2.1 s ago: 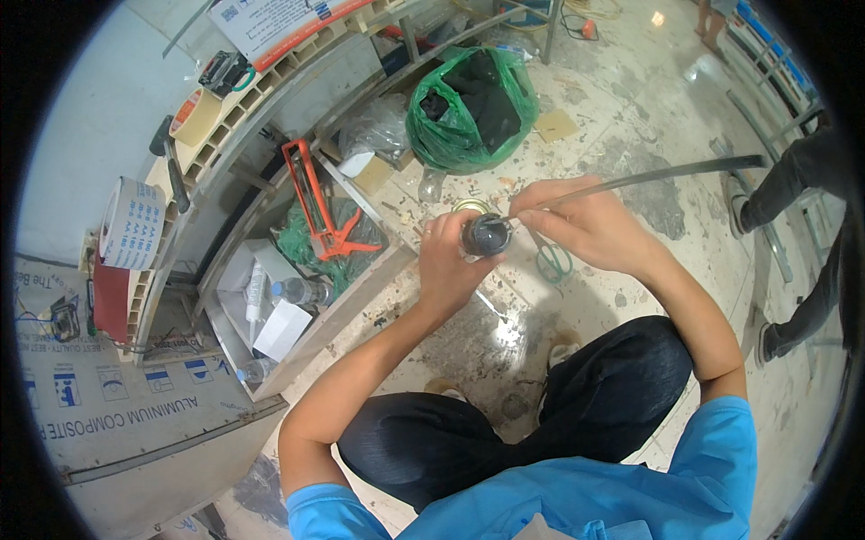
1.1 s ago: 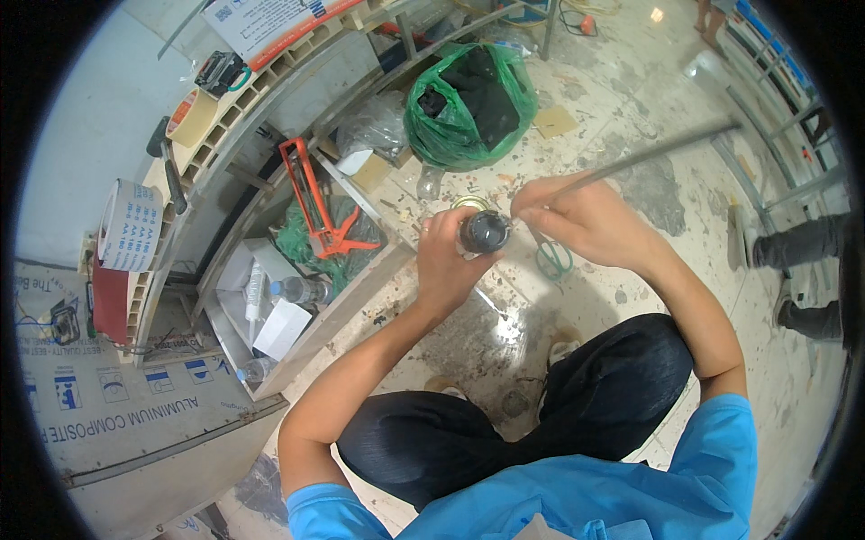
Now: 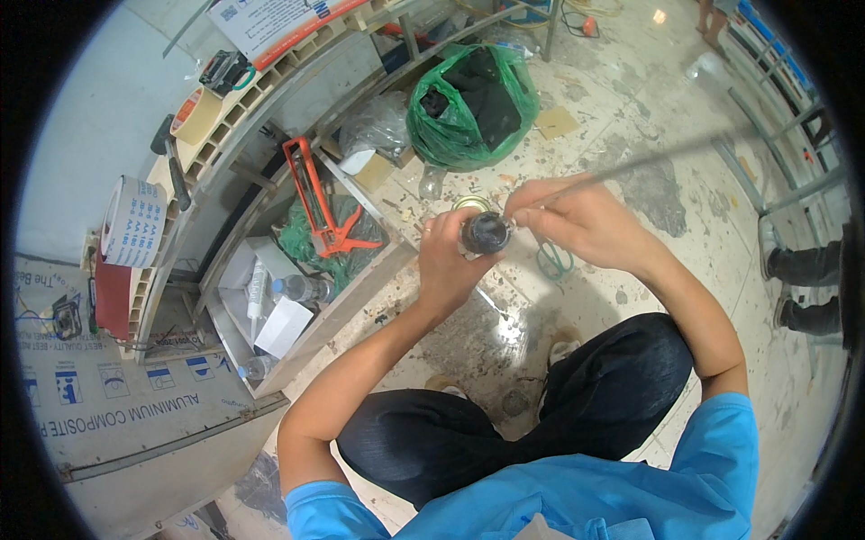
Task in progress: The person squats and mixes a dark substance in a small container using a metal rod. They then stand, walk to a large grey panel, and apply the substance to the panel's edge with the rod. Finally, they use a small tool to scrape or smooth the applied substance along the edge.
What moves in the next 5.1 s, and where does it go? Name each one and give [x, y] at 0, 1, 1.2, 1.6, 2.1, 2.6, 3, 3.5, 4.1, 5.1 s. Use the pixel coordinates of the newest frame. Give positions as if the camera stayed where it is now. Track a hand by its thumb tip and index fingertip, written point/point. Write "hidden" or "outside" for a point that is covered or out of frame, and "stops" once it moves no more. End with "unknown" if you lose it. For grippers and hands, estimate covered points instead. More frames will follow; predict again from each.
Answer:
long flat metal rod: [615, 171] [611, 163] [621, 169] [630, 179] [616, 182] [602, 163] [609, 170] [596, 159] [603, 162] [586, 146]
right hand: [526, 219]/[523, 218] [526, 218]/[531, 220] [527, 214]/[532, 220] [536, 208]/[530, 206] [523, 220]/[521, 219] [523, 222]/[516, 219] [523, 219]/[518, 217] [522, 219]/[523, 221] [523, 215]/[521, 214] [516, 204]/[521, 212]

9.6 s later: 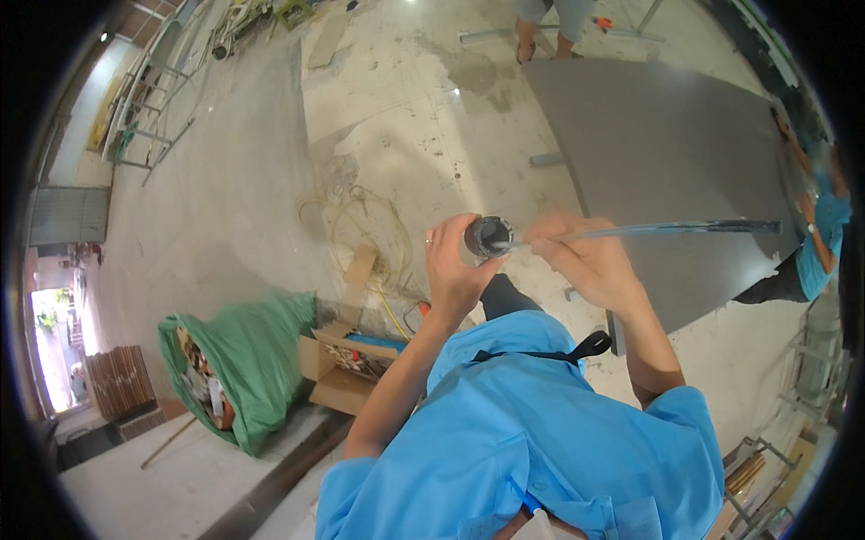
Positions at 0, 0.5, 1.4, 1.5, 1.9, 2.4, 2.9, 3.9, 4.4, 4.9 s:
small container of dark paste: [488, 238] [443, 107] outside outside outside outside outside outside stops
long flat metal rod: [635, 229] [510, 47] outside outside outside outside outside outside outside outside
left hand: [501, 258]/[477, 222] [463, 121]/[442, 93] outside outside outside outside outside outside stops
right hand: [542, 248]/[538, 248] [466, 64]/[468, 73] outside outside outside outside outside outside outside outside

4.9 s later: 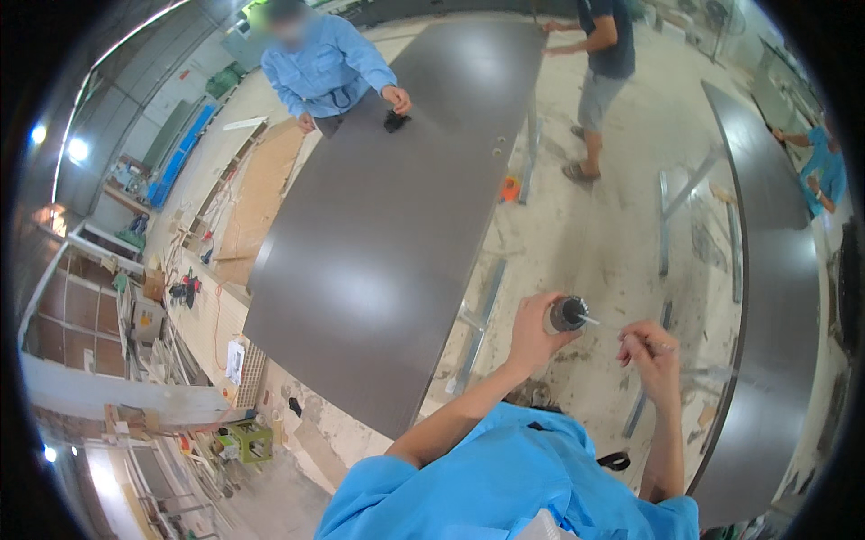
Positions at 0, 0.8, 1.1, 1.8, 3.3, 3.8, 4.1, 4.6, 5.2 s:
small container of dark paste: [565, 315] [539, 278] [477, 217] [357, 173] [341, 147] hidden hidden hidden hidden
long flat metal rod: [658, 347] [657, 303] [642, 271] [639, 252] [630, 252] [643, 393] outside outside outside
left hand: [573, 333]/[563, 298] [555, 293]/[530, 264] [495, 228]/[467, 209] [372, 171]/[354, 171] [354, 160]/[351, 166] [563, 322]/[560, 323] [611, 415]/[604, 412] outside outside
right hand: [636, 338]/[629, 339] [668, 302]/[658, 296] [663, 289]/[656, 282] [657, 272]/[652, 266] [638, 253]/[631, 248] [648, 401]/[646, 397] [593, 528]/[594, 523] outside outside

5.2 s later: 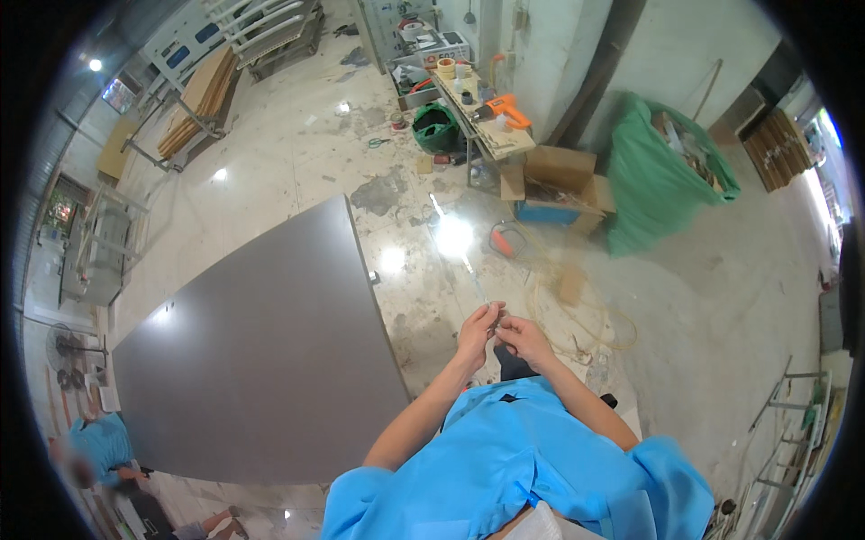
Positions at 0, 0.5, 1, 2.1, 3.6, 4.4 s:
long flat metal rod: [466, 263] [443, 163] [504, 164] hidden hidden hidden
left hand: [492, 304]/[502, 305] [455, 209]/[459, 214] [412, 196]/[416, 202] [444, 247]/[440, 251] [532, 508]/[531, 506] outside
right hand: [498, 329]/[495, 334] [467, 211]/[466, 216] [482, 178]/[480, 180] [462, 214]/[466, 218] [478, 526]/[475, 523] outside

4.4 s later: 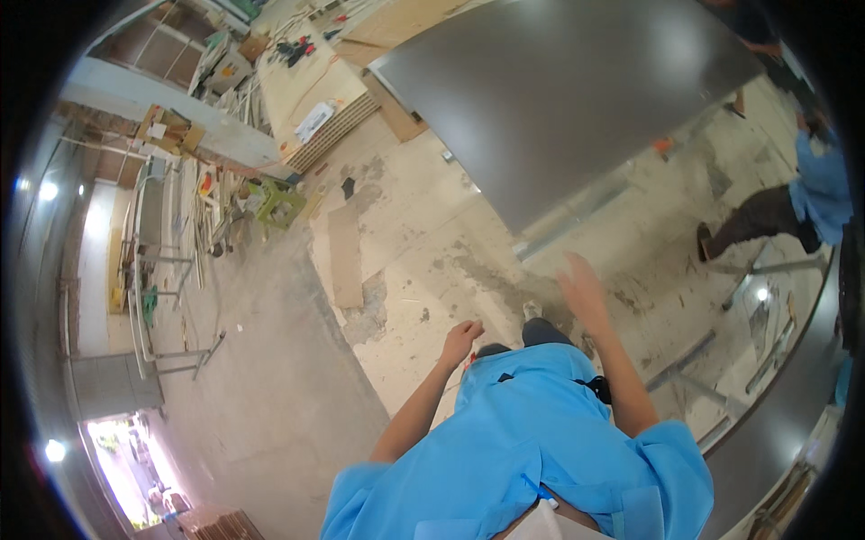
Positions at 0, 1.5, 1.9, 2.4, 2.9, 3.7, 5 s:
small scraper blade: hidden hidden hidden hidden hidden outside [391, 66]
left hand: [476, 324]/[477, 331] [319, 141]/[323, 148] [332, 88]/[333, 93] [412, 33]/[410, 38] [481, 4]/[480, 8] outside [397, 66]/[397, 66]
right hand: [560, 273]/[566, 252] [436, 55]/[448, 46] [470, 42]/[483, 36] [546, 18]/[560, 16] [581, 18]/[587, 19] outside [387, 63]/[386, 64]

